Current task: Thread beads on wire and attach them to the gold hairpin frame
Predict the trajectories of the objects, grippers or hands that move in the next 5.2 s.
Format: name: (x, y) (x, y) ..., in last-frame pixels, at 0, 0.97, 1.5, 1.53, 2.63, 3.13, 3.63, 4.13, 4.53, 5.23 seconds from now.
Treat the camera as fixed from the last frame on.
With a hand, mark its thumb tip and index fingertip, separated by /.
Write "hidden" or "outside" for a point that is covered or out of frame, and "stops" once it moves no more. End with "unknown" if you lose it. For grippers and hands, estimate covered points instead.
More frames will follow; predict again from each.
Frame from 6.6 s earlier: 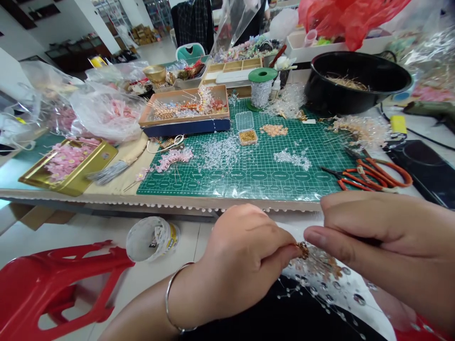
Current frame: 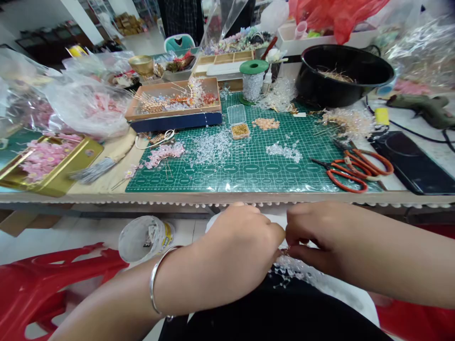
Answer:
beaded gold hairpin with wire: (290, 262) (291, 240) (298, 245) (298, 246) (299, 229) (300, 220) (269, 163) (262, 167) (265, 174) (264, 157)
left hand: (278, 249)/(265, 257) (258, 230)/(263, 245) (217, 167)/(233, 185) (231, 182)/(244, 194) (307, 242)/(301, 237) (301, 229)/(299, 229) (269, 182)/(277, 181) (264, 185)/(269, 181) (267, 185)/(267, 185) (272, 175)/(281, 171)
right hand: (287, 243)/(297, 253) (309, 241)/(310, 257) (312, 244)/(322, 261) (313, 246)/(322, 263) (309, 229)/(303, 236) (311, 215)/(296, 216) unknown

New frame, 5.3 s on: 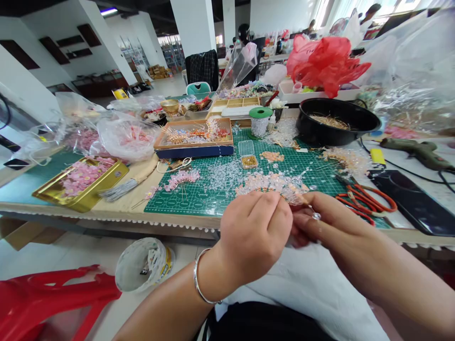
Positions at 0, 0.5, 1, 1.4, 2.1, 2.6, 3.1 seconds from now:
beaded gold hairpin with wire: (274, 192) (279, 193) (280, 203) (288, 203) (275, 199) (271, 200) (270, 202)
left hand: (281, 207)/(287, 205) (280, 212)/(278, 216) (292, 222)/(291, 224) (323, 222)/(305, 233) (293, 211)/(285, 221) (282, 212)/(276, 220) (282, 214)/(274, 221)
right hand: (290, 214)/(292, 224) (295, 201)/(314, 220) (308, 222)/(334, 245) (322, 234)/(341, 249) (300, 222)/(309, 227) (292, 212)/(300, 231) (293, 218)/(301, 234)

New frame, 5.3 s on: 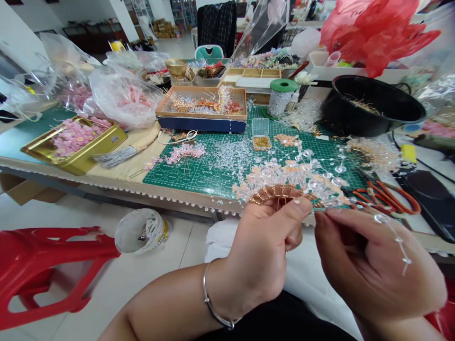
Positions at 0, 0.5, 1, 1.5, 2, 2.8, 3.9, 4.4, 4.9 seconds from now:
beaded gold hairpin with wire: (286, 188) (287, 191) (283, 184) (287, 186) (288, 186) (294, 187) (303, 301) (319, 257) (293, 244)
left hand: (315, 196)/(306, 217) (312, 201)/(304, 220) (310, 193)/(298, 218) (310, 195)/(297, 212) (308, 199)/(295, 207) (297, 201)/(315, 208) (298, 231)/(351, 258) (330, 268)/(351, 270) (347, 293)/(351, 305)
right hand: (313, 218)/(318, 232) (309, 222)/(322, 242) (305, 218)/(321, 242) (316, 209)/(320, 220) (311, 207)/(312, 216) (314, 206)/(314, 211) (336, 310)/(349, 319) (360, 238)/(355, 248) (339, 233)/(337, 245)

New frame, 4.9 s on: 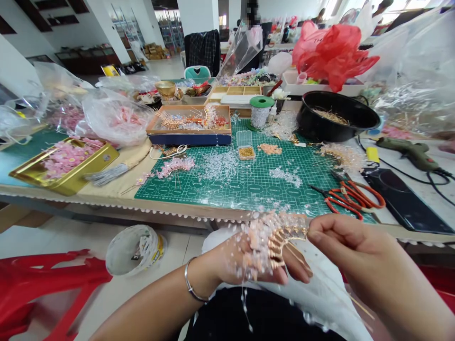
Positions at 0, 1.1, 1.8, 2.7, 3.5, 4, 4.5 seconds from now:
beaded gold hairpin with wire: (269, 243) (274, 252) (292, 270) (278, 226) (279, 207) (254, 188) (278, 191)
left hand: (301, 277)/(312, 290) (273, 271)/(292, 291) (267, 232)/(291, 244) (248, 202)/(284, 232) (310, 228)/(298, 219) (274, 197)/(272, 206) (297, 200)/(292, 206)
right hand: (306, 230)/(307, 241) (309, 237)/(313, 254) (300, 249)/(316, 266) (304, 246)/(309, 254) (317, 227)/(314, 231) unknown

